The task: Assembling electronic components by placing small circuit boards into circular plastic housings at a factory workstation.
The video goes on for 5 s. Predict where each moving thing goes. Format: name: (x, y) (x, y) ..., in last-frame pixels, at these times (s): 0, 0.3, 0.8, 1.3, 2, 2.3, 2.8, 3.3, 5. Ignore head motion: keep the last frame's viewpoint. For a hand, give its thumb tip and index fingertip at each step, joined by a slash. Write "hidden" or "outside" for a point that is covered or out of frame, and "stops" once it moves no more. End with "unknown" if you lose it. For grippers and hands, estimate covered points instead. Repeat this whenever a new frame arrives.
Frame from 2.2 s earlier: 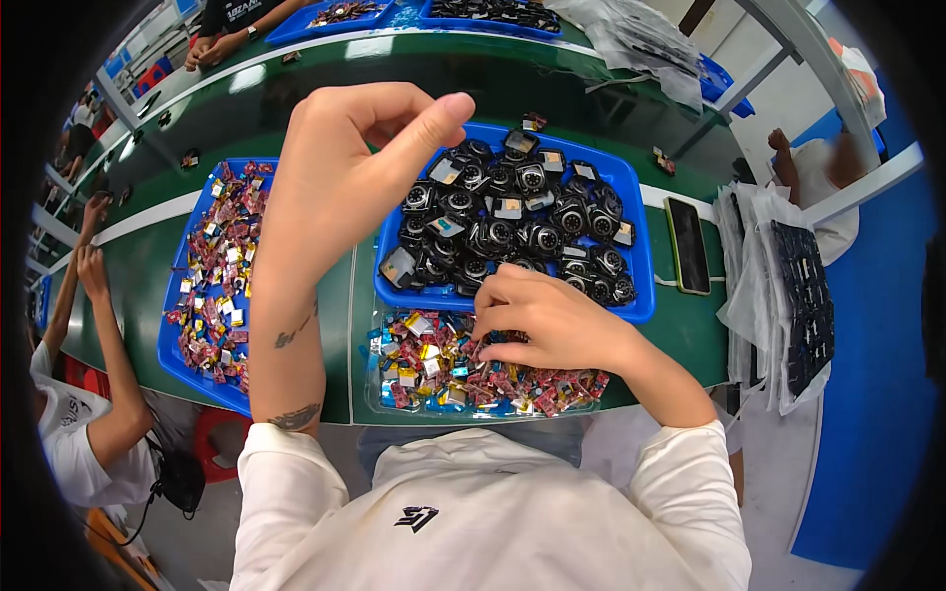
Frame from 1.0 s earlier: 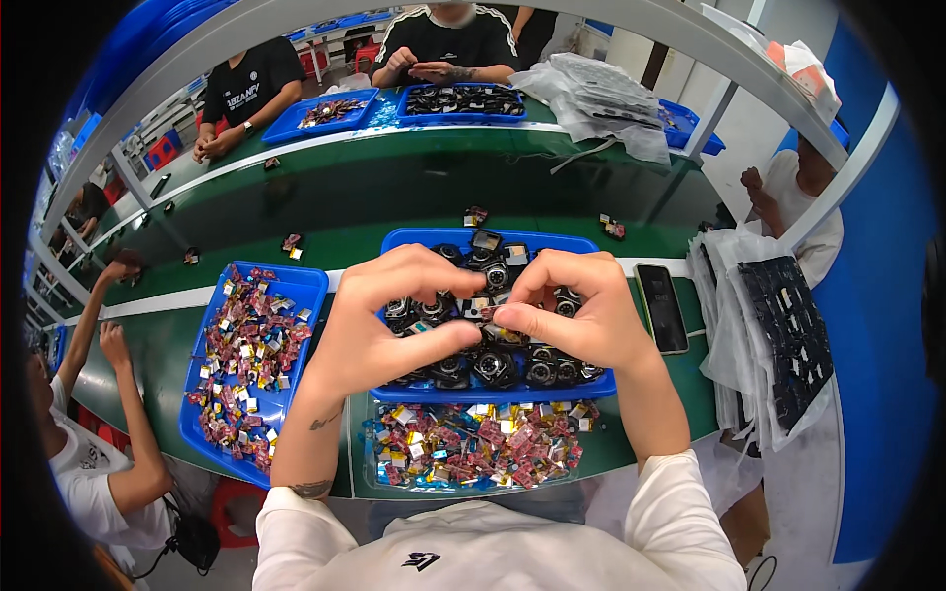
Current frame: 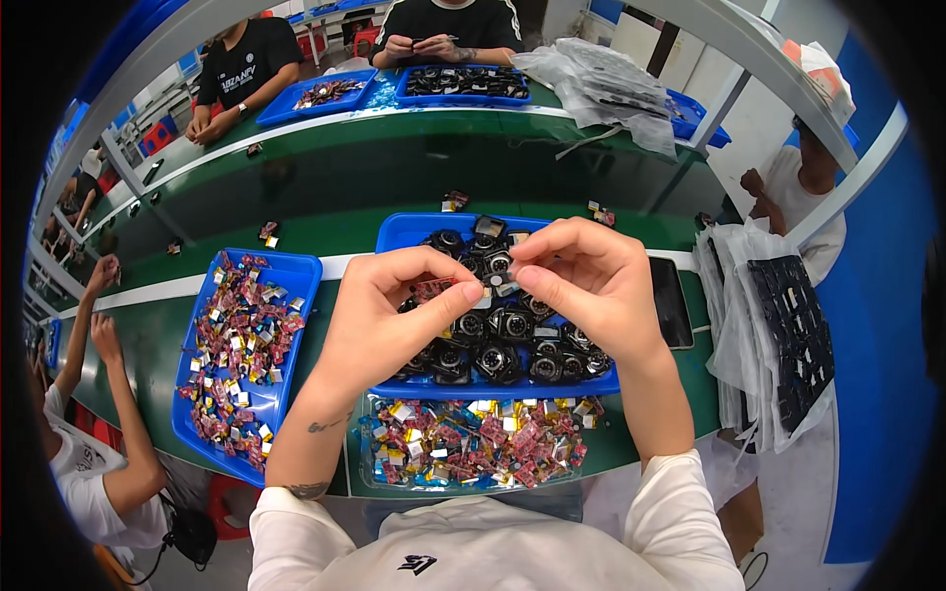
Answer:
small red circuit board with battery: (435, 291) (440, 291) (436, 291) (404, 266) (419, 275) (422, 275) (426, 281) (428, 286) (494, 277)
black round plastic housing: hidden hidden hidden (523, 316) (492, 266) (509, 265) (485, 273) (486, 271) (503, 261)
left hand: (479, 291)/(477, 284) (482, 295)/(481, 287) (477, 297)/(476, 295) (444, 267)/(443, 272) (458, 274)/(457, 276) (465, 274)/(464, 271) (462, 271)/(464, 269) (466, 271)/(467, 267) (479, 280)/(479, 269)
right hand: (522, 276)/(516, 253) (519, 284)/(521, 251) (511, 262)/(516, 247) (524, 329)/(520, 303) (485, 287)/(487, 238) (500, 260)/(500, 223) (485, 283)/(477, 247) (485, 278)/(478, 252) (507, 265)/(521, 254)

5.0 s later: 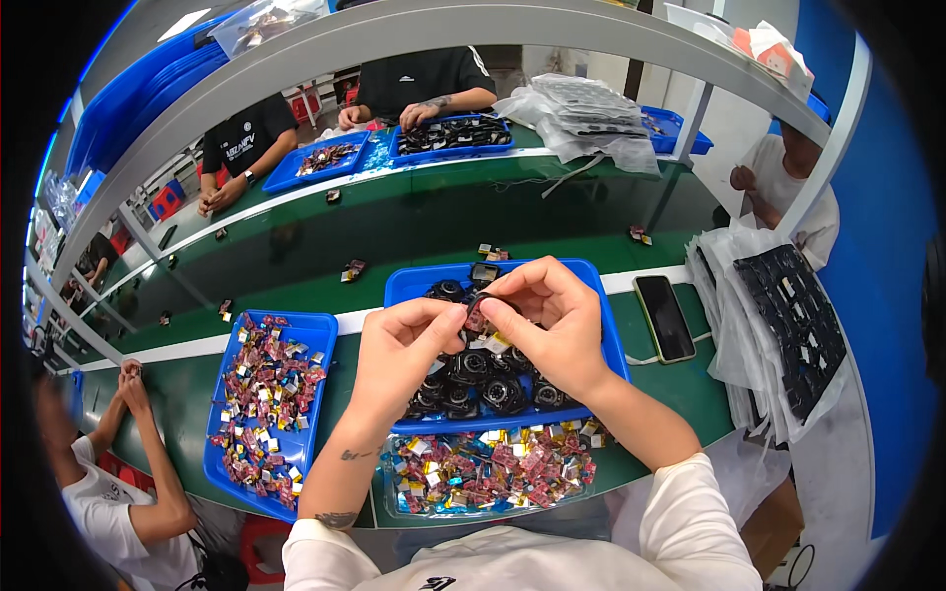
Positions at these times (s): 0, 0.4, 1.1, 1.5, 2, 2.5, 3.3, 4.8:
small red circuit board with battery: (480, 318) (462, 363) (489, 363) (493, 348) (480, 341) (447, 322) hidden (621, 252)
black round plastic housing: (486, 303) (486, 337) (485, 380) (479, 368) (470, 363) (440, 341) (675, 226) (623, 248)
left hand: (468, 321)/(468, 312) (453, 347)/(456, 341) (457, 434)/(430, 448) (446, 507)/(387, 528) (452, 542)/(412, 533) (428, 506)/(418, 484) (439, 400)/(432, 375) (397, 347)/(431, 313)
right hand: (489, 306)/(500, 295) (478, 354)/(468, 341) (504, 369)/(493, 365) (500, 348)/(490, 346) (496, 343)/(485, 340) (479, 339)/(465, 323) (657, 231)/(676, 222) (498, 457)/(479, 443)

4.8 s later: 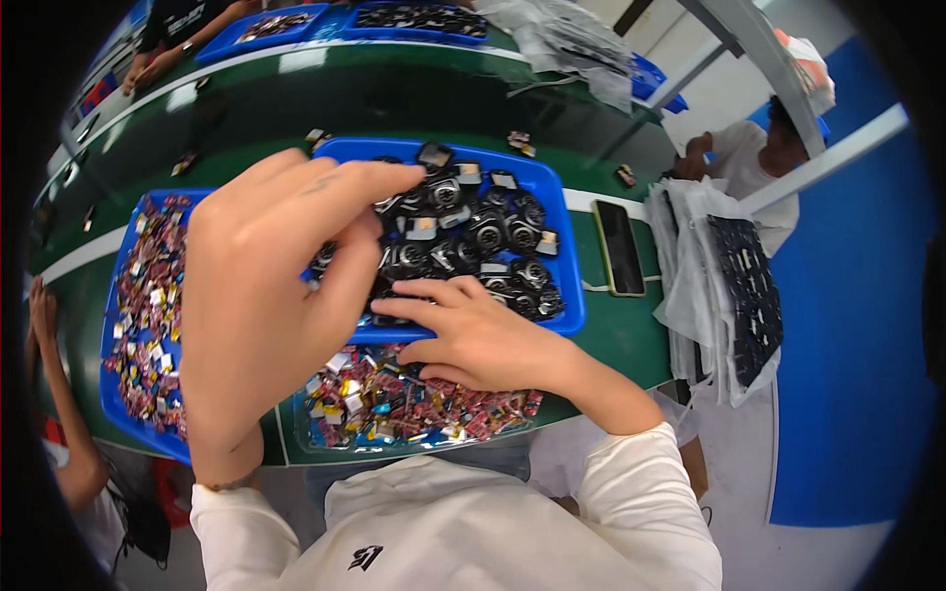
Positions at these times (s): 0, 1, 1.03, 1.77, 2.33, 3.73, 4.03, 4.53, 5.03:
small red circuit board with battery: hidden (458, 209) (459, 211) (444, 227) (408, 172) (402, 232) (364, 197) stops
left hand: (337, 215)/(401, 167) (431, 235)/(428, 214) (431, 236)/(426, 215) (430, 214)/(426, 198) (388, 161)/(377, 160) (444, 231)/(441, 228) (413, 194)/(410, 191) (407, 187)/(406, 189) (395, 175)/(390, 179)
right hand: (432, 379)/(411, 361) (494, 195)/(487, 145) (493, 204)/(483, 150) (474, 226)/(455, 191) (439, 231)/(419, 205) (458, 186)/(462, 185) (438, 214)/(434, 203) (428, 226)/(414, 182) (412, 238)/(404, 186)

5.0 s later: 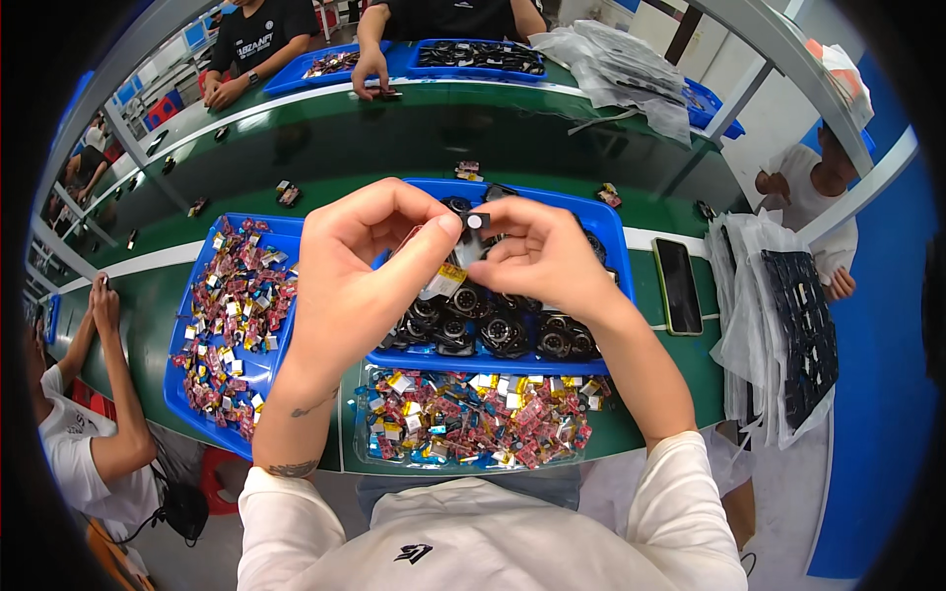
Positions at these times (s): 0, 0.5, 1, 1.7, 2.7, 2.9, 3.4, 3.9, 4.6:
small red circuit board with battery: (421, 244) (460, 273) (483, 267) (510, 232) (521, 227) (522, 237) (517, 263) (518, 277) (475, 301)
black round plastic housing: (476, 244) (480, 232) (485, 226) (528, 218) (457, 234) (448, 249) (437, 280) hidden hidden
left hand: (451, 226)/(448, 229) (461, 229)/(462, 229) (478, 244)/(480, 231) (493, 247)/(494, 245) (506, 232)/(499, 228) (508, 242)/(503, 237) (508, 266)/(510, 254) (507, 273)/(516, 262) (475, 295)/(495, 281)
right hand: (472, 277)/(466, 229) (491, 257)/(491, 199) (507, 231)/(504, 213) (529, 232)/(554, 212) (559, 234)/(554, 199) (564, 264)/(550, 234) (543, 302)/(535, 274) (542, 297)/(536, 279) (500, 317)/(492, 306)

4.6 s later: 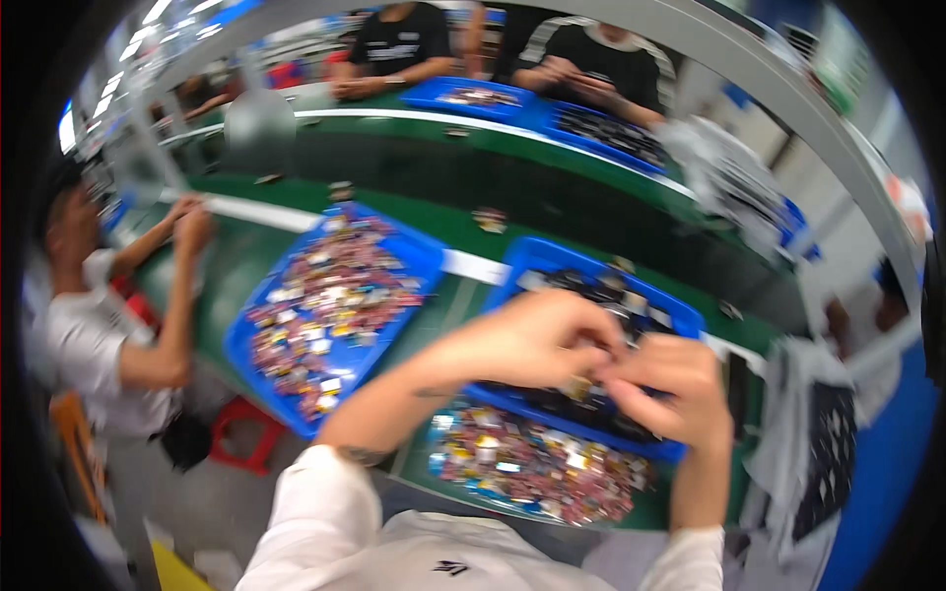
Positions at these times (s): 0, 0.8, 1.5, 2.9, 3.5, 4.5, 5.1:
small red circuit board with battery: (603, 369) hidden hidden (754, 329) stops
black round plastic housing: hidden (769, 288) hidden (758, 326) stops
small red circuit board with battery: hidden hidden hidden hidden (589, 389) (625, 361) (633, 330)
left hand: (596, 363)/(613, 357) (595, 290)/(609, 250) (600, 284)/(604, 254) (608, 287)/(608, 272) (616, 331)/(611, 322) (623, 348)/(619, 351) (625, 337)/(619, 325)
right hand: (614, 388)/(611, 377) (742, 286)/(764, 290) (763, 317)/(774, 326) (604, 371)/(618, 351) (600, 395)/(600, 383) (636, 367)/(650, 354) (653, 344)/(656, 323)

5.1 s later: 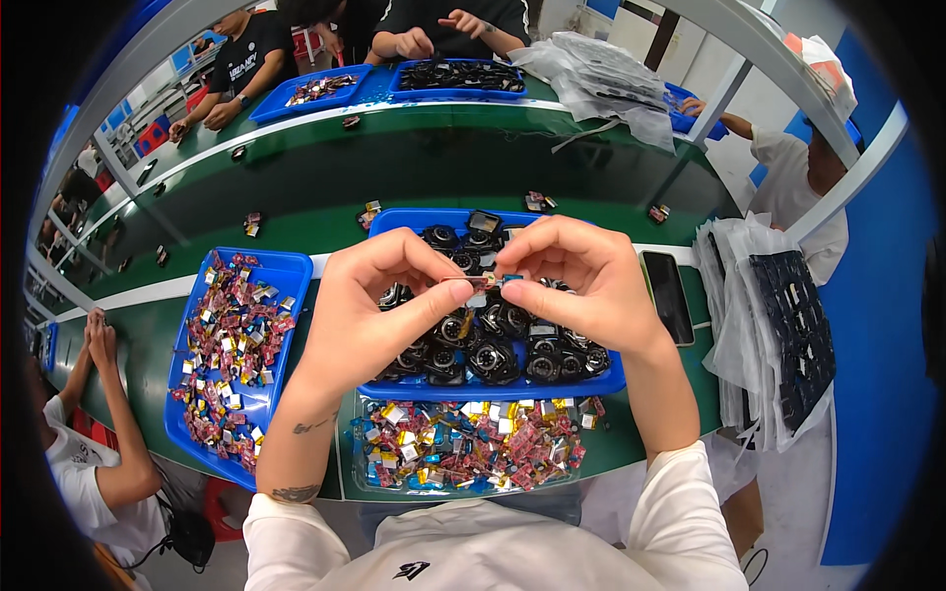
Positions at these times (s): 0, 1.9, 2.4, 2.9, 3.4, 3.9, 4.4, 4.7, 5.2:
small red circuit board with battery: (476, 281) (428, 303) (423, 293) (415, 288) (433, 289) (464, 266) (493, 277) (493, 271) (494, 269)
black round plastic housing: hidden (469, 329) (480, 273) (477, 280) (481, 268) (494, 259) (517, 269) (511, 265) (506, 266)
left hand: (468, 293)/(457, 281) (449, 288)/(449, 286) (446, 277)/(441, 282) (453, 280)/(450, 279) (467, 281)/(464, 275) (457, 280)/(450, 266) (483, 292)/(480, 285) (479, 283)/(472, 277) (493, 284)/(482, 272)
right hand: (509, 288)/(504, 261) (464, 339)/(476, 321) (473, 282)/(467, 248) (474, 289)/(476, 255) (489, 268)/(492, 253) (496, 259)/(494, 231) (506, 269)/(509, 249) (506, 276)/(510, 255) (507, 274)/(515, 258)

